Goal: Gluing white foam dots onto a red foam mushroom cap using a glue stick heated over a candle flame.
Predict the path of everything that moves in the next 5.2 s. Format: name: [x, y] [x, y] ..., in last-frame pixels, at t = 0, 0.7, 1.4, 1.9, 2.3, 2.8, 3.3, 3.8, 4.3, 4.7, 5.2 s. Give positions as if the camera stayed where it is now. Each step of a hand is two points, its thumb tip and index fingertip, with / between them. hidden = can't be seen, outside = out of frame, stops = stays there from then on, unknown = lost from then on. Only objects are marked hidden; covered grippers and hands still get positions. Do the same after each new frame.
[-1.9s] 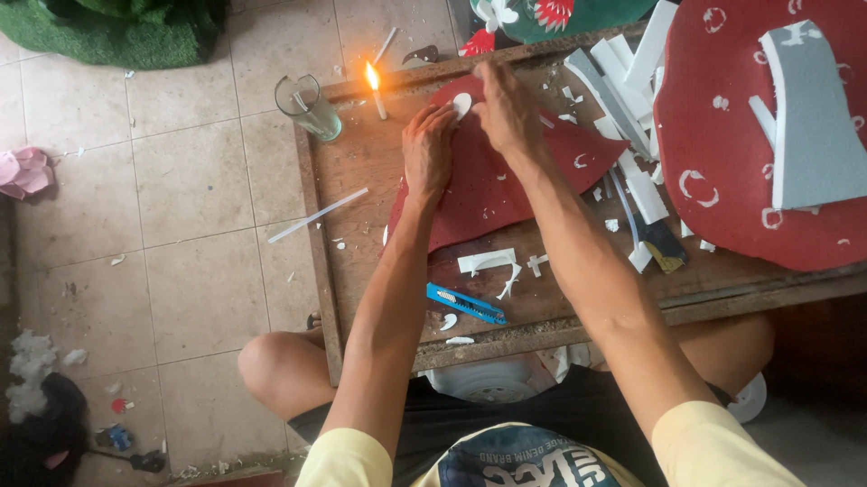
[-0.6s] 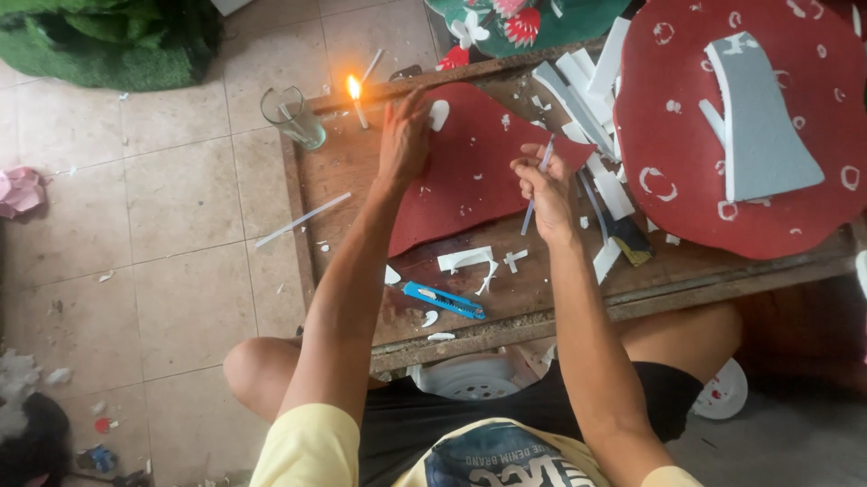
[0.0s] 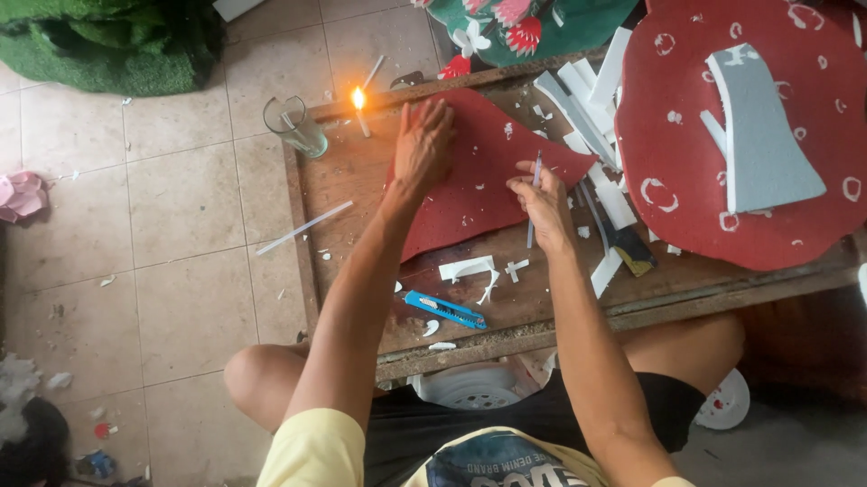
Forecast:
red foam mushroom cap: [477, 172] [471, 183] [463, 172] [450, 175] [450, 175] [448, 168] [462, 167] [462, 167] [461, 164] [491, 146] [492, 141]
translucent glue stick: [534, 199] [575, 230] [572, 242] [585, 218] [567, 222] [542, 227] [516, 232] [571, 238] [550, 225] [557, 233] [547, 232]
translucent glue stick: [305, 227] [305, 227] [305, 227] [333, 214] [340, 217] [323, 261] [323, 261] [349, 230] [351, 239] [349, 238] [360, 223]
left hand: [454, 133]/[452, 116] [439, 262]/[388, 204] [397, 246]/[366, 185] [323, 244]/[321, 223] [335, 230]/[347, 209] [410, 240]/[397, 209] [387, 221]/[380, 197] [339, 250]/[332, 241] [340, 256]/[339, 250] [345, 264]/[341, 250] [399, 242]/[357, 218]
right hand: [513, 183]/[517, 168] [564, 186]/[558, 197] [552, 208]/[551, 216] [559, 214]/[565, 236] [493, 138]/[473, 121] [491, 111]/[461, 81] [488, 240]/[484, 235] [532, 209]/[545, 215] [527, 188]/[543, 195] [567, 178]/[584, 190] [566, 174]/[580, 183]

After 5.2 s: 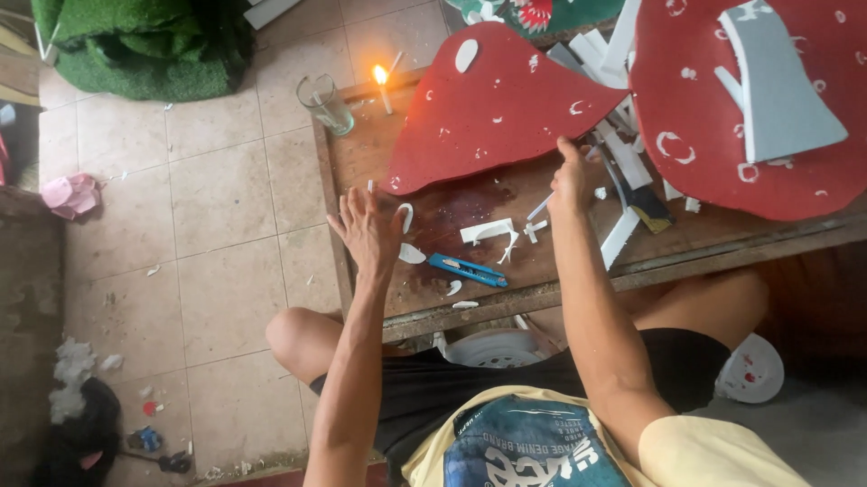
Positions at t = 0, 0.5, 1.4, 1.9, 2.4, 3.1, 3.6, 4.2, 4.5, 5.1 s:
red foam mushroom cap: [493, 108] [488, 130] [468, 130] stops
translucent glue stick: [553, 198] [549, 215] [427, 113] [392, 89] [396, 91] [398, 92] [396, 90] stops
translucent glue stick: [371, 189] [363, 206] [350, 230] stops
white foam oval dot: [405, 216] [405, 216] [376, 221] [378, 211] [391, 209] [395, 209] stops
left hand: [409, 210]/[370, 188] [372, 225]/[367, 223] [389, 225]/[383, 218] [389, 213]/[388, 209] [397, 212]/[392, 206] [404, 210]/[399, 207] stops
right hand: [567, 138]/[584, 148] [564, 150]/[581, 158] [431, 118]/[425, 105] [405, 91]/[412, 108] [404, 95]/[407, 104] [407, 96]/[410, 101] [402, 101]/[404, 95] [400, 91]/[400, 94] stops

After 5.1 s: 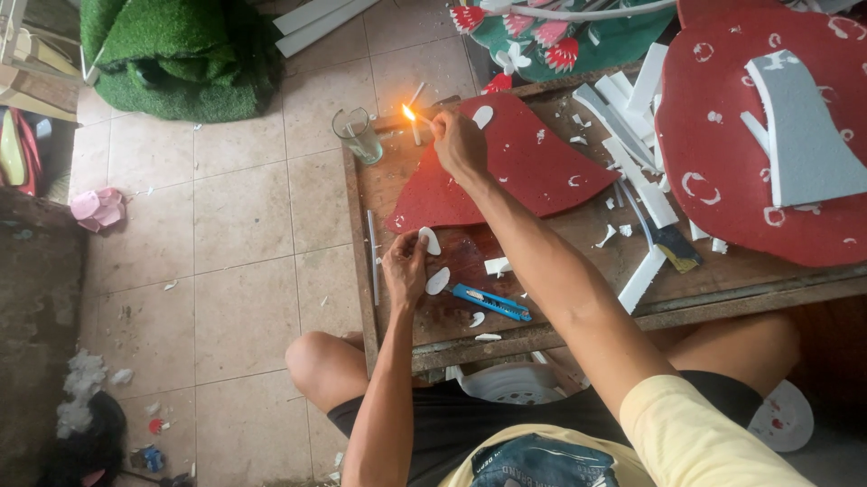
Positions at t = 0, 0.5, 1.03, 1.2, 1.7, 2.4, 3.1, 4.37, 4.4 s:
translucent glue stick: [425, 120] [426, 120] [432, 121] [430, 136] [501, 216] [508, 220] [494, 221] [475, 222] [476, 221]
white foam oval dot: [429, 241] [431, 237] [437, 237] [437, 238] [431, 241] [476, 247] [455, 221] stops
left hand: [428, 238]/[425, 235] [423, 239]/[423, 232] [428, 237]/[427, 232] [429, 236]/[428, 231] [425, 236]/[424, 227] [470, 242]/[466, 239] [440, 227]/[447, 205] [445, 229]/[452, 210] [445, 229]/[453, 211]
right hand: [435, 125]/[435, 129] [435, 126]/[436, 127] [436, 129]/[439, 125] [432, 147]/[436, 141] [488, 232]/[494, 238] [474, 235]/[480, 229] [502, 219]/[505, 221] [483, 211]/[494, 219] [484, 211]/[493, 219]

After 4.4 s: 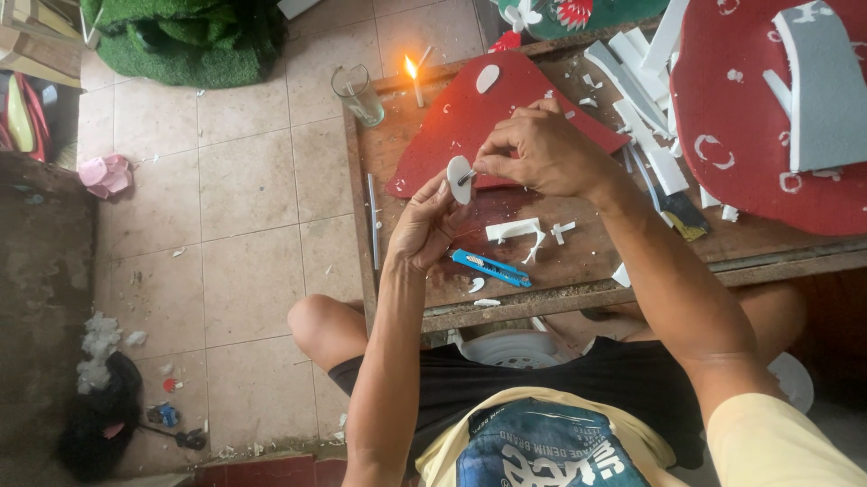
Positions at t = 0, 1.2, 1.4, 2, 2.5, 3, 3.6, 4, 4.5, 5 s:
translucent glue stick: [474, 173] [542, 146] [548, 182] [572, 248] [583, 169] [519, 212] [577, 233] [560, 238] [600, 238] [593, 254]
white foam oval dot: [459, 179] [479, 192] [485, 193] [450, 175] [458, 124] [426, 102] [429, 96] [398, 117] [326, 156] [401, 171]
left hand: [444, 184]/[452, 166] [463, 196]/[475, 181] [469, 200]/[478, 184] [436, 183]/[444, 166] [444, 133]/[450, 116] [430, 114]/[422, 108] [426, 112]/[431, 118] [401, 128]/[397, 126] [319, 157]/[327, 154] [389, 170]/[405, 175]
right hand: [483, 162]/[492, 171] [545, 154]/[538, 151] [539, 162]/[522, 167] [587, 246]/[575, 250] [584, 144]/[581, 130] [480, 200]/[497, 174] [542, 218]/[560, 191] [528, 221]/[544, 199] [575, 211]/[585, 200] [605, 204]/[588, 215]

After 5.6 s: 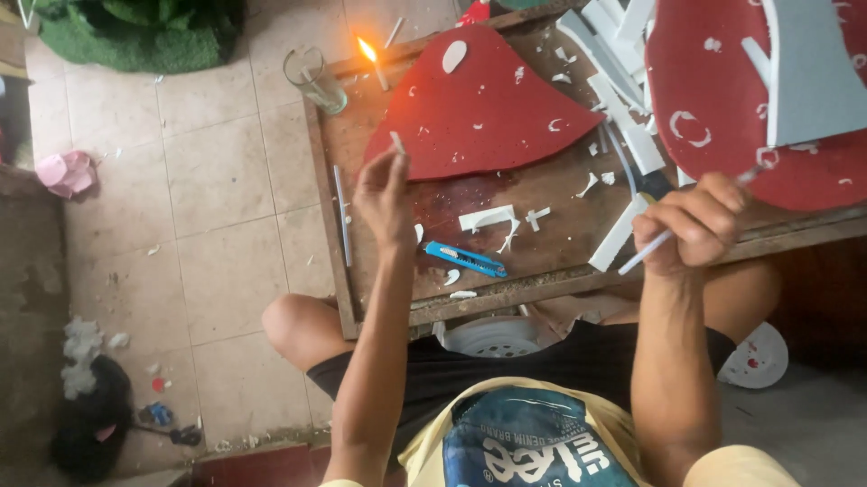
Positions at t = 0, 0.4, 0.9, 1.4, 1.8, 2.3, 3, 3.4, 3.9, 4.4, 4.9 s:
red foam mushroom cap: [474, 111] [474, 111] [474, 111] [474, 111] [474, 111] [474, 111] [482, 121] [459, 132] stops
translucent glue stick: [691, 219] [629, 220] [652, 160] [610, 123] [607, 124] [601, 121] [609, 135] [576, 171] [561, 200] [422, 87] [396, 69]
white foam oval dot: [397, 142] [570, 118] [576, 122] [578, 122] [573, 127] [571, 127] [561, 129] stops
white foam oval dot: [419, 233] [419, 233] [419, 233] [419, 233] [419, 233] [419, 233] [419, 233] [413, 237] [423, 212] [397, 187] [416, 195]
left hand: [405, 159]/[397, 152] [567, 126]/[564, 124] [574, 133]/[574, 122] [578, 171]/[566, 123] [574, 166]/[564, 128] [572, 172]/[563, 129] [408, 193]/[412, 197] [414, 255]/[403, 233] [424, 229]/[423, 226] [395, 200]/[397, 192] [406, 206]/[412, 199]
right hand: [738, 187]/[739, 204] [651, 172]/[633, 173] [641, 152]/[622, 159] [578, 118]/[606, 126] [578, 120]/[603, 131] [574, 120]/[604, 125] [585, 134]/[595, 143] [552, 171]/[568, 196] [543, 201]/[552, 220] [434, 94]/[430, 91] [412, 76]/[413, 84]

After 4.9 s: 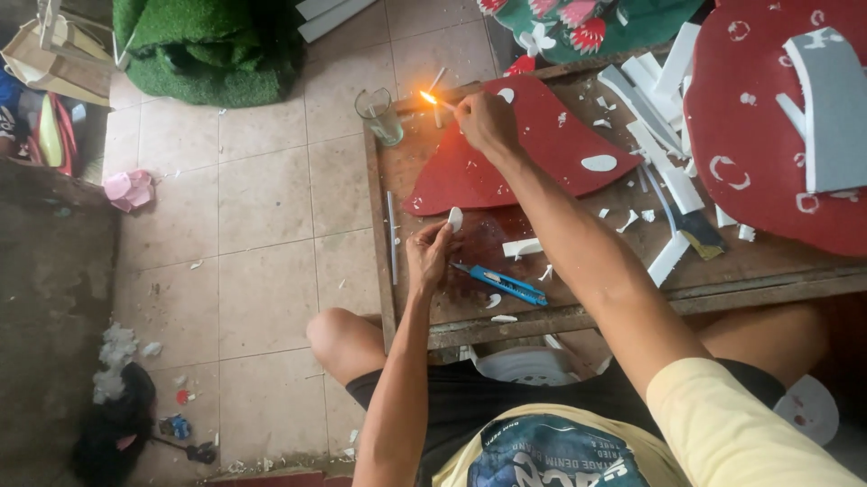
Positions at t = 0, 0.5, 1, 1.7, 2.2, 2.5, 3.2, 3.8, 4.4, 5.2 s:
translucent glue stick: [448, 106] [445, 106] [448, 107] [447, 104] [443, 107] [443, 103] [445, 107] [477, 139] [498, 191] [478, 194]
white foam oval dot: [455, 219] [452, 228] [454, 221] [454, 221] [454, 222] [455, 222] [454, 221] [445, 216] [455, 198] [467, 204]
left hand: [448, 228]/[453, 222] [445, 229]/[446, 235] [458, 231]/[449, 223] [461, 233]/[452, 219] [459, 234]/[450, 220] [460, 234]/[450, 221] [460, 233]/[451, 220] [448, 227]/[442, 213] [445, 213]/[449, 198] [455, 216]/[459, 197]
right hand: [462, 112]/[462, 119] [464, 108]/[462, 123] [460, 110]/[463, 110] [464, 110]/[462, 118] [463, 106]/[464, 122] [463, 104]/[465, 121] [460, 114]/[458, 115] [485, 151]/[481, 148] [508, 192]/[513, 182] [480, 185]/[490, 194]

